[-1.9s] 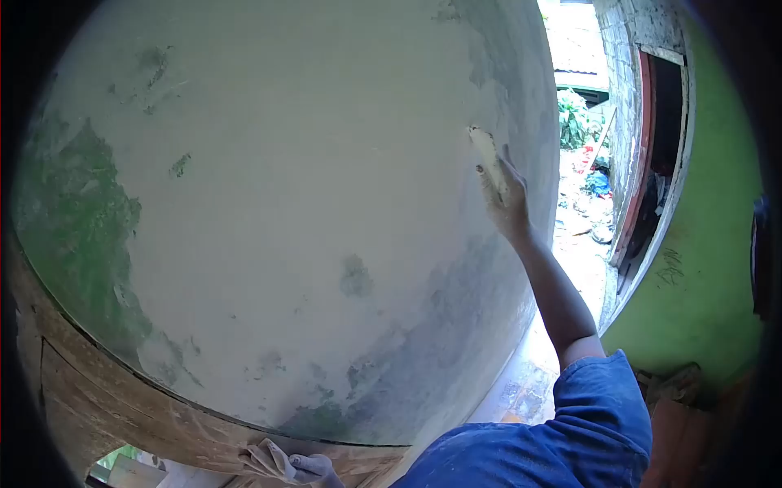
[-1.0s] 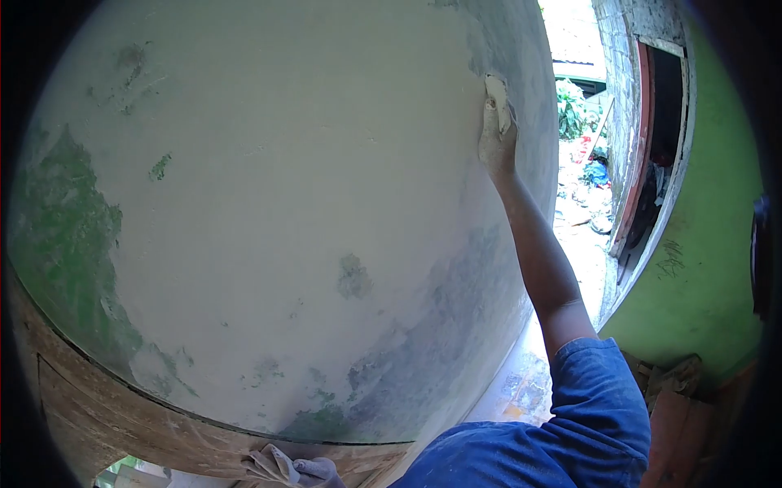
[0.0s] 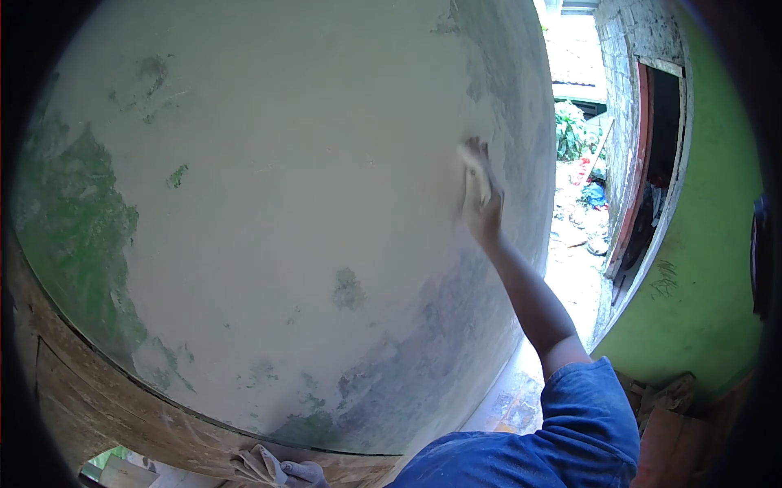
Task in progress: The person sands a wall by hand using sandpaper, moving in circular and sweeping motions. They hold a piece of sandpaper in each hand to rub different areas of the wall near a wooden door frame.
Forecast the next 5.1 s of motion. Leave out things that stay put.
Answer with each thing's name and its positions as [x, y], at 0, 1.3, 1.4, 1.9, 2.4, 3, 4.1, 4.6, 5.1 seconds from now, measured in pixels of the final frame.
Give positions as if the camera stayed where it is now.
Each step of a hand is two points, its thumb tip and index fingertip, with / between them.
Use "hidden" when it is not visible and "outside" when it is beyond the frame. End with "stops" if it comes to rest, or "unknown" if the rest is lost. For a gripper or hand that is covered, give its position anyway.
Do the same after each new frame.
folded pale sandpaper sheet: [475, 171] [463, 172] [448, 209] [419, 220] [494, 224] [488, 214] [498, 253] [508, 232] [502, 233]
right hand: [469, 170]/[466, 147] [453, 181]/[457, 156] [441, 203]/[446, 171] [401, 230]/[416, 189] [479, 232]/[495, 212] [483, 225]/[483, 209] [493, 258]/[500, 240] [501, 234]/[502, 222] [495, 234]/[502, 221]

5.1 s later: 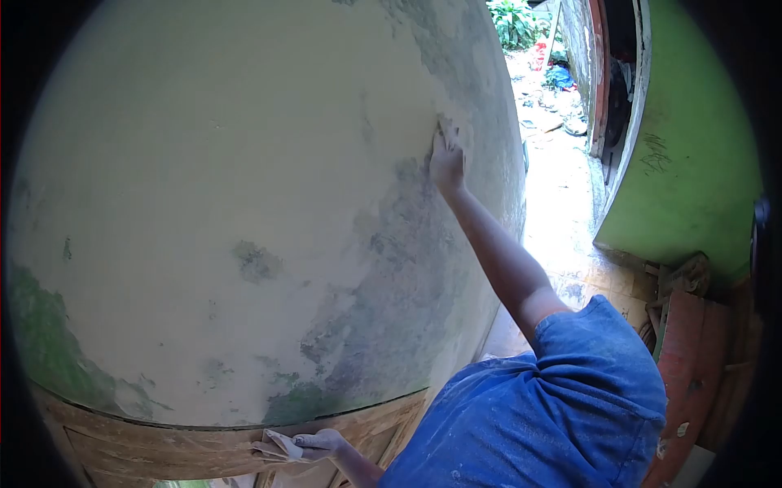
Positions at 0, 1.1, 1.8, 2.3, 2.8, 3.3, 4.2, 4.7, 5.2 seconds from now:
folded pale sandpaper sheet: [447, 133] [451, 128] [359, 200] [306, 138] [192, 236] [225, 254] [238, 317] [243, 342] [223, 350]
folded pale sandpaper sheet: [285, 447] [284, 445] [284, 444] [283, 443] [287, 438] [287, 439] [290, 435] stops
right hand: [438, 136]/[444, 120] [444, 129]/[451, 117] [346, 213]/[342, 172] [297, 155]/[275, 123] [200, 252]/[164, 249] [224, 263]/[200, 247] [251, 324]/[224, 316] [255, 359]/[237, 355] [246, 362]/[206, 350]

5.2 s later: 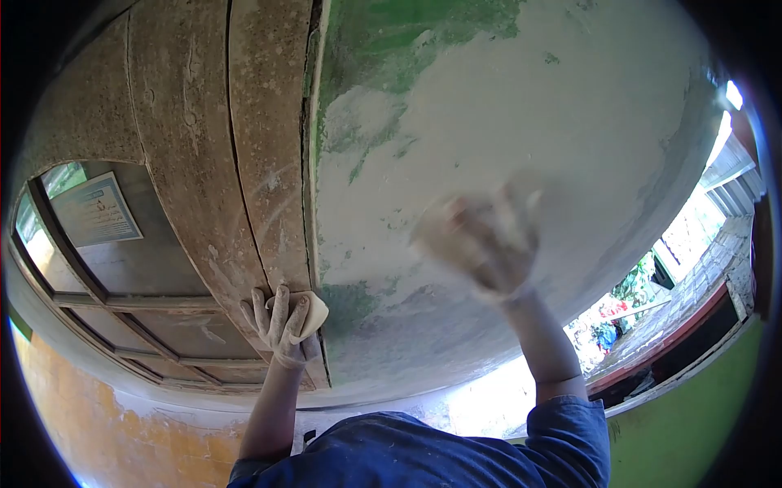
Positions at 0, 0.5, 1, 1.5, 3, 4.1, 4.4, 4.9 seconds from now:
folded pale sandpaper sheet: [458, 234] [444, 318] [457, 386] [471, 455] [465, 441] [456, 444] [462, 447] [461, 410]
folded pale sandpaper sheet: [309, 314] [340, 287] [567, 132] [622, 72] [498, 284] [470, 308] [563, 206] [498, 199]
left hand: [303, 323]/[301, 299] [335, 303]/[333, 269] [552, 148]/[586, 141] [605, 83]/[638, 87] [501, 267]/[517, 269] [460, 298]/[481, 294] [550, 199]/[578, 196] [460, 217]/[478, 204]
right hand: [447, 259]/[451, 217] [440, 326]/[441, 315] [455, 390]/[456, 382] [472, 447]/[474, 447] [467, 440]/[466, 438] [457, 440]/[455, 438] [460, 443]/[457, 442] [458, 409]/[461, 400]

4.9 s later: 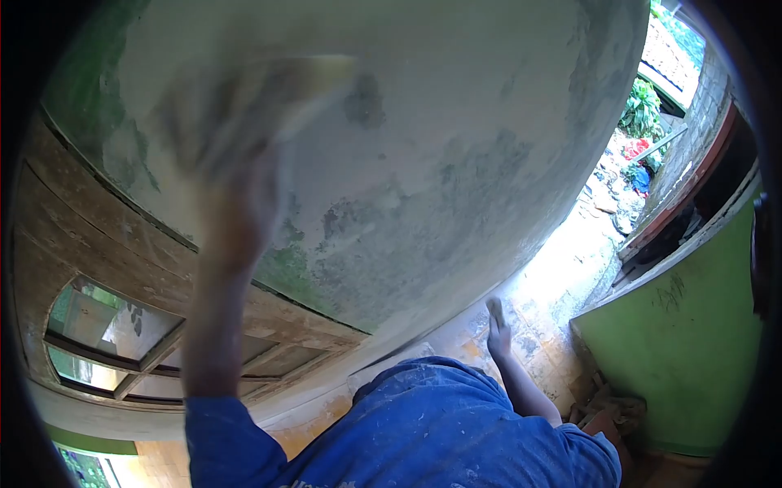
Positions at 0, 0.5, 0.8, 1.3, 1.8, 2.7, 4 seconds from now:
folded pale sandpaper sheet: [496, 312] [427, 191] [433, 191] [460, 155] [442, 185] [398, 225] [354, 174]
folded pale sandpaper sheet: [305, 88] [251, 271] [253, 267] [253, 268] [253, 272] [251, 284] [249, 274]
left hand: [271, 136]/[285, 110] [262, 277]/[238, 247] stops
right hand: [491, 312]/[492, 301] [426, 214]/[408, 189] [431, 210]/[409, 194] [443, 186]/[428, 169] [423, 221]/[410, 204] [409, 239]/[393, 220] [346, 191]/[334, 176]

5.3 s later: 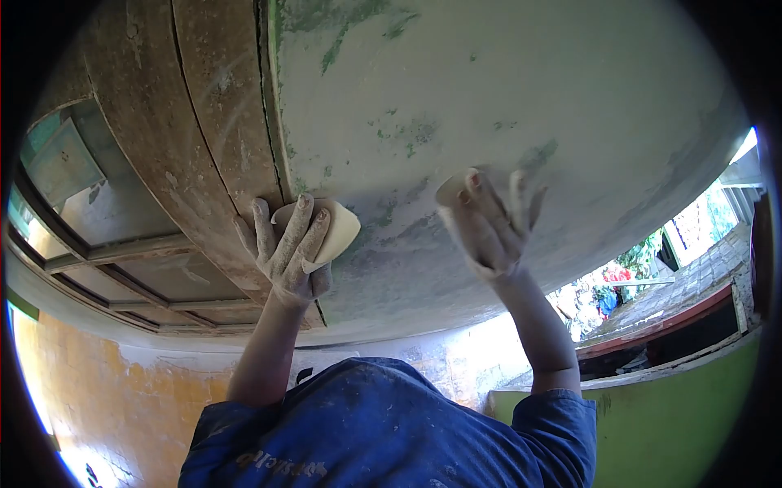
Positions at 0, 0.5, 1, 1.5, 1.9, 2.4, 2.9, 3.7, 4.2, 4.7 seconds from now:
folded pale sandpaper sheet: [462, 207] [440, 238] [399, 258] [419, 239] [422, 234] [469, 209] [467, 207] [473, 194] [421, 227] [420, 222]
right hand: [439, 235]/[444, 202] [423, 247]/[423, 227] [403, 275]/[398, 255] [416, 254]/[416, 223] [431, 243]/[421, 220] [488, 256]/[460, 193] [450, 263]/[431, 215] [457, 236]/[453, 198] [415, 256]/[412, 204] [423, 236]/[407, 215]

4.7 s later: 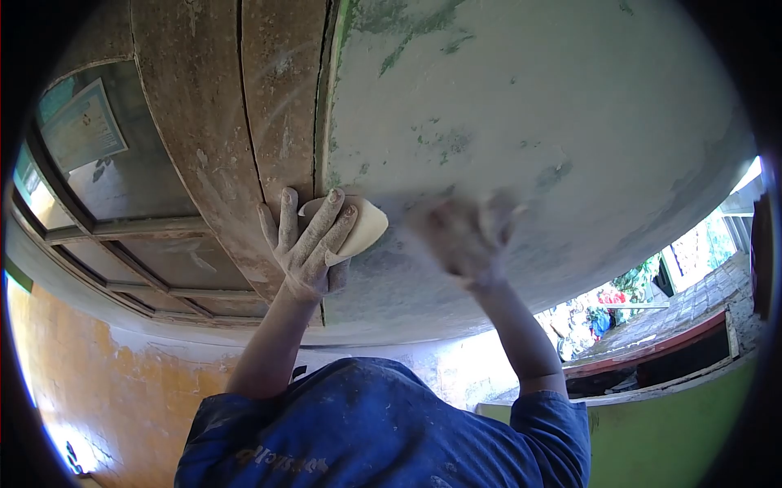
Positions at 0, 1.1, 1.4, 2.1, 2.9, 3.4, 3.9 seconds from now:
folded pale sandpaper sheet: [437, 228] [500, 200] [422, 231] [523, 196] [450, 222] [547, 99] [567, 36]
right hand: [439, 242]/[427, 220] [491, 245]/[484, 180] [406, 250]/[412, 221] [529, 209]/[528, 170] [466, 230]/[470, 198] [520, 141]/[518, 97] [550, 57]/[516, 14]

